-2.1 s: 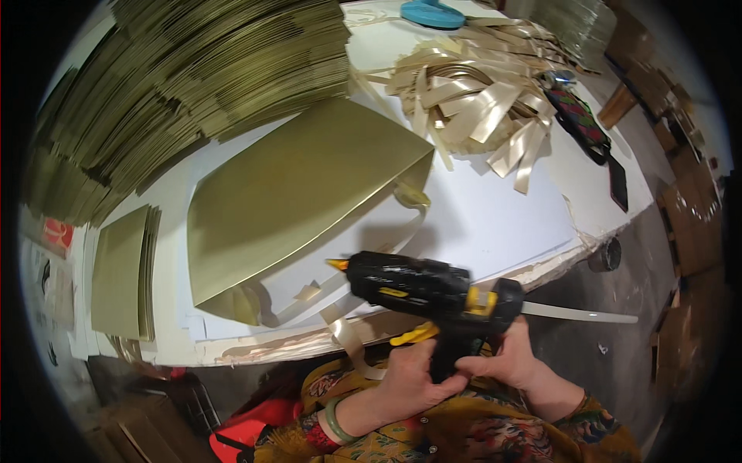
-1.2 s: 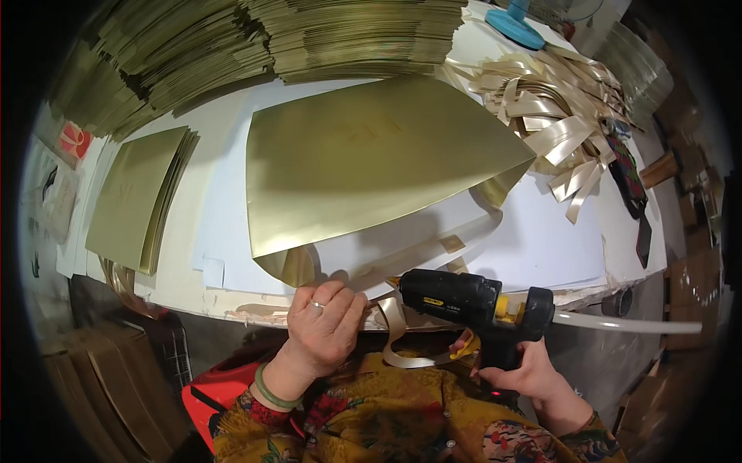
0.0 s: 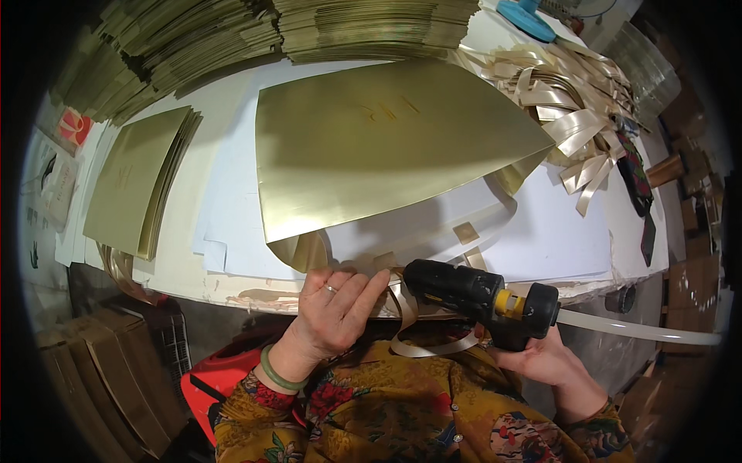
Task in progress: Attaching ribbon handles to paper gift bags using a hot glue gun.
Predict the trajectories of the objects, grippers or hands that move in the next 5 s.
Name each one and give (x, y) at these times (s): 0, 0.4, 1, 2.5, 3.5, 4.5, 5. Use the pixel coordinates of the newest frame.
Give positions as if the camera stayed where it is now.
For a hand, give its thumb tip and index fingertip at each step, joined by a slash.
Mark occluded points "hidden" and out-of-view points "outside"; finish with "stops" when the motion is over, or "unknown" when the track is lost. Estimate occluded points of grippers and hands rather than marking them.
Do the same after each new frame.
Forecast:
black and yellow hot glue gun: (482, 299) (493, 270) (416, 252) (552, 226) (454, 266) (532, 240) (619, 263)
right hand: (489, 353)/(483, 326) (496, 351)/(488, 308) (434, 324)/(425, 300) (537, 299)/(538, 262) (453, 322)/(449, 299) (514, 289)/(527, 269) (566, 321)/(559, 287)

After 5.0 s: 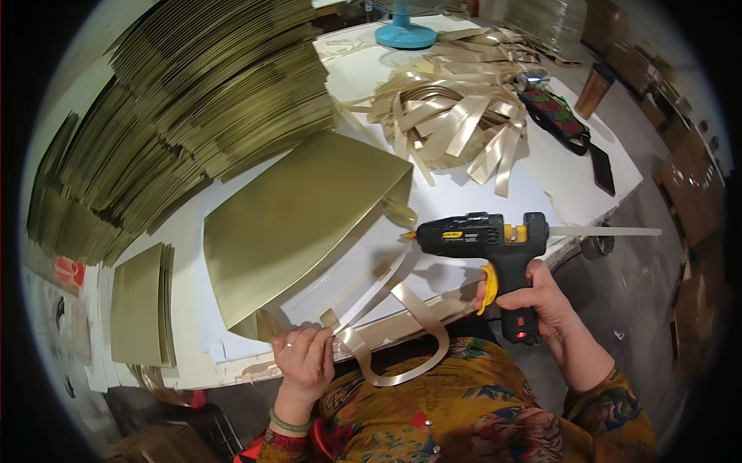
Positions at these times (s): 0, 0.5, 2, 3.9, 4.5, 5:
black and yellow hot glue gun: (493, 243) (636, 245) (614, 249) stops
gold paper gift bag: (304, 231) (301, 228) (296, 228) (312, 257) stops
left hand: (329, 338)/(330, 332) (318, 338)/(318, 333) (298, 307)/(296, 305) (365, 367)/(340, 318) (325, 366)/(314, 330) (320, 366)/(316, 329)
right hand: (503, 306)/(486, 279) (624, 281)/(627, 263) (387, 231)/(384, 225) (344, 280)/(332, 266) (336, 294)/(324, 276) (350, 288)/(337, 275)

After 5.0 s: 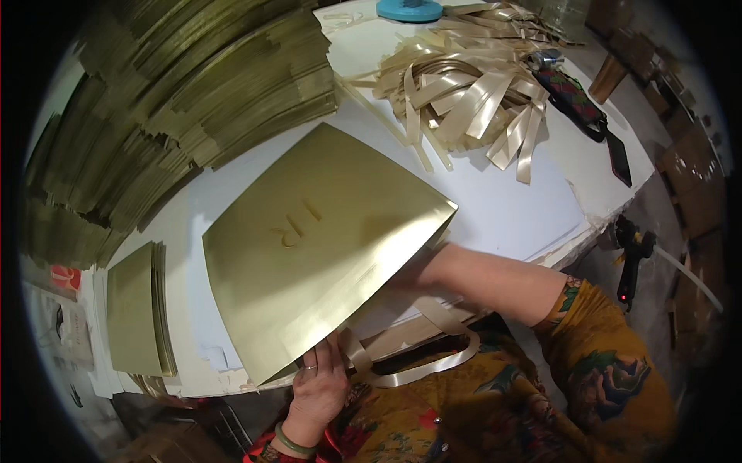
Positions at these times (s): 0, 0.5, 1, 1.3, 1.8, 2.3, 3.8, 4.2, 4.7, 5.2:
gold paper gift bag: (319, 249) (306, 242) (300, 239) (298, 241) (293, 242) (190, 299) (329, 222) (320, 201) (327, 206) (331, 209)
champagne satin ribbon: (429, 369) (429, 369) (429, 369) (429, 369) (432, 376) (292, 403) (325, 302) (254, 254) (278, 266) (267, 271)
champagne satin ribbon: hidden hidden hidden (418, 121) (472, 23) (475, 190) (442, 271) (448, 257) (443, 241) (444, 232)
left hand: (332, 368)/(327, 330) (335, 359)/(318, 316) (359, 371)/(344, 322) (368, 349)/(352, 312) (307, 284)/(307, 262) (209, 332)/(189, 309) (338, 308)/(347, 294) (336, 254)/(335, 264) (354, 255)/(350, 269) (359, 266)/(358, 278)
right hand: (365, 284)/(349, 268) (438, 297)/(434, 293) (435, 137)/(425, 125) (418, 133)/(417, 132) (472, 37)/(462, 43) (499, 195)/(478, 197) (394, 240)/(392, 245) (380, 305)/(386, 306) (384, 273)/(385, 286) (390, 261)/(390, 273)

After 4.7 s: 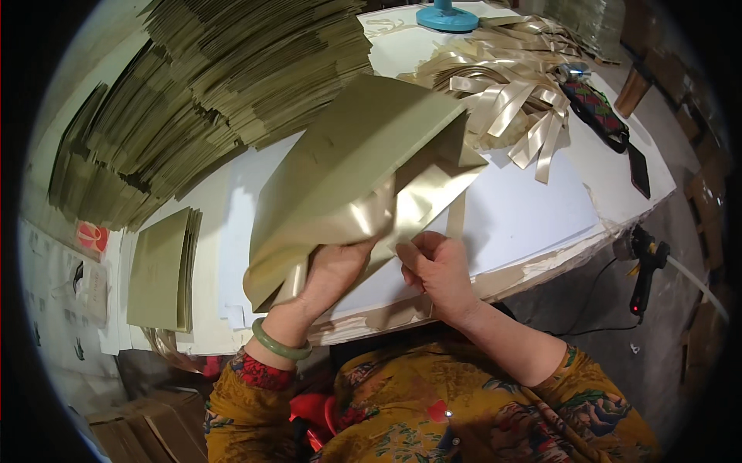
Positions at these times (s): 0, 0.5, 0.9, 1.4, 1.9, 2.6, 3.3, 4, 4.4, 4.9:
gold paper gift bag: (354, 185) (357, 186) (356, 185) (360, 186) (371, 184) (376, 191) (375, 196) (374, 188) stops
champagne satin ribbon: (304, 235) (294, 237) (287, 224) (289, 224) (298, 226) (285, 232) (262, 231) (260, 223) (258, 225) (252, 228)
champagne satin ribbon: (456, 222) (457, 214) (451, 245) (449, 247) (449, 251) (446, 254) (414, 327) stops
left hand: (374, 230)/(370, 245) (377, 238)/(375, 251) (375, 235)/(374, 258) (380, 234)/(381, 257) (388, 238)/(392, 247) (393, 234)/(386, 258) (383, 258)/(376, 260) (389, 240)/(373, 251) (393, 243)/(383, 254) (388, 259)/(378, 259)
right hand: (399, 247)/(400, 261) (406, 237)/(405, 249) (389, 272)/(391, 281) (388, 277)/(394, 285) (388, 281)/(395, 288) (387, 283)/(386, 290) (385, 280)/(386, 296) (387, 268)/(383, 291) (383, 275)/(378, 292) (380, 279)/(376, 294)

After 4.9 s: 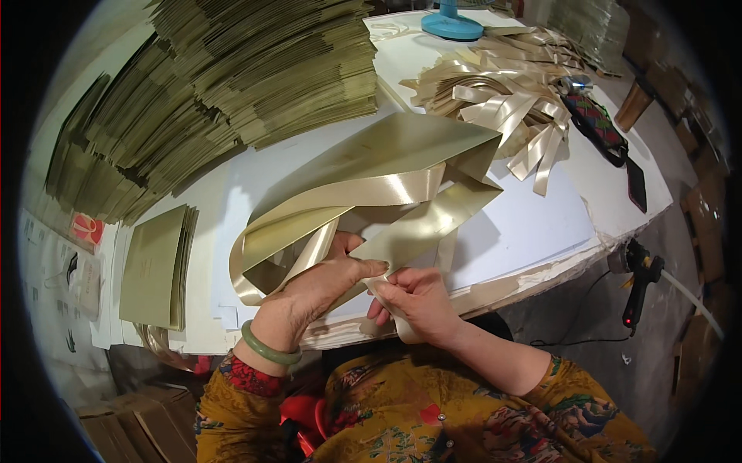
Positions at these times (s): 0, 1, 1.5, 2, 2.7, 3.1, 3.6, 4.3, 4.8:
gold paper gift bag: (371, 197) (356, 184) (352, 187) (349, 188) (354, 186) (352, 191) stops
champagne satin ribbon: (249, 229) (246, 243) (240, 252) (239, 246) (247, 244) (285, 257) (302, 248) (295, 251) (306, 241)
champagne satin ribbon: (406, 330) (453, 376) (475, 376) (505, 325) (511, 327) (421, 333) stops
left hand: (385, 266)/(374, 265) (356, 255)/(352, 243) (356, 256)/(345, 242) (346, 251)/(341, 236) (349, 256)/(342, 242) (405, 234)/(389, 212) (403, 221)/(395, 185) (393, 218)/(383, 186) (402, 223)/(396, 198)
right hand: (376, 285)/(371, 300) (540, 442)/(529, 429) (626, 454)/(611, 461) (665, 382)/(676, 349) (681, 211)/(673, 199) (467, 251)/(474, 259) (420, 242)/(422, 247) (407, 236)/(403, 233) (406, 229)/(402, 233)

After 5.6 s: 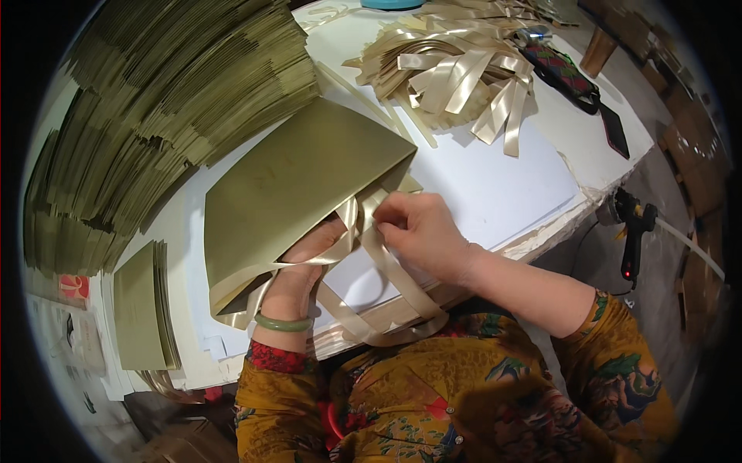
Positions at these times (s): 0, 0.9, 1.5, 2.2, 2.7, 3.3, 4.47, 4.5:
gold paper gift bag: (301, 199) (295, 187) (295, 179) (297, 179) (303, 186) (297, 199) (305, 208) (305, 207)
champagne satin ribbon: (261, 272) (215, 290) (226, 287) (267, 309) (264, 312) (235, 339) (181, 31) (195, 34)
left hand: (353, 216)/(340, 191) (339, 230)/(317, 199) (357, 263)/(345, 244) (350, 267)/(334, 247) (356, 281)/(319, 261) (285, 309)/(281, 293) (323, 339)/(320, 308) (325, 339)/(321, 306)
right hand: (386, 236)/(379, 229) (382, 221)/(377, 216) (395, 209)/(389, 209) (424, 199)/(428, 192) (437, 246)/(444, 236) (448, 246)/(450, 236) (225, 72)/(223, 73) (232, 46)/(239, 62)

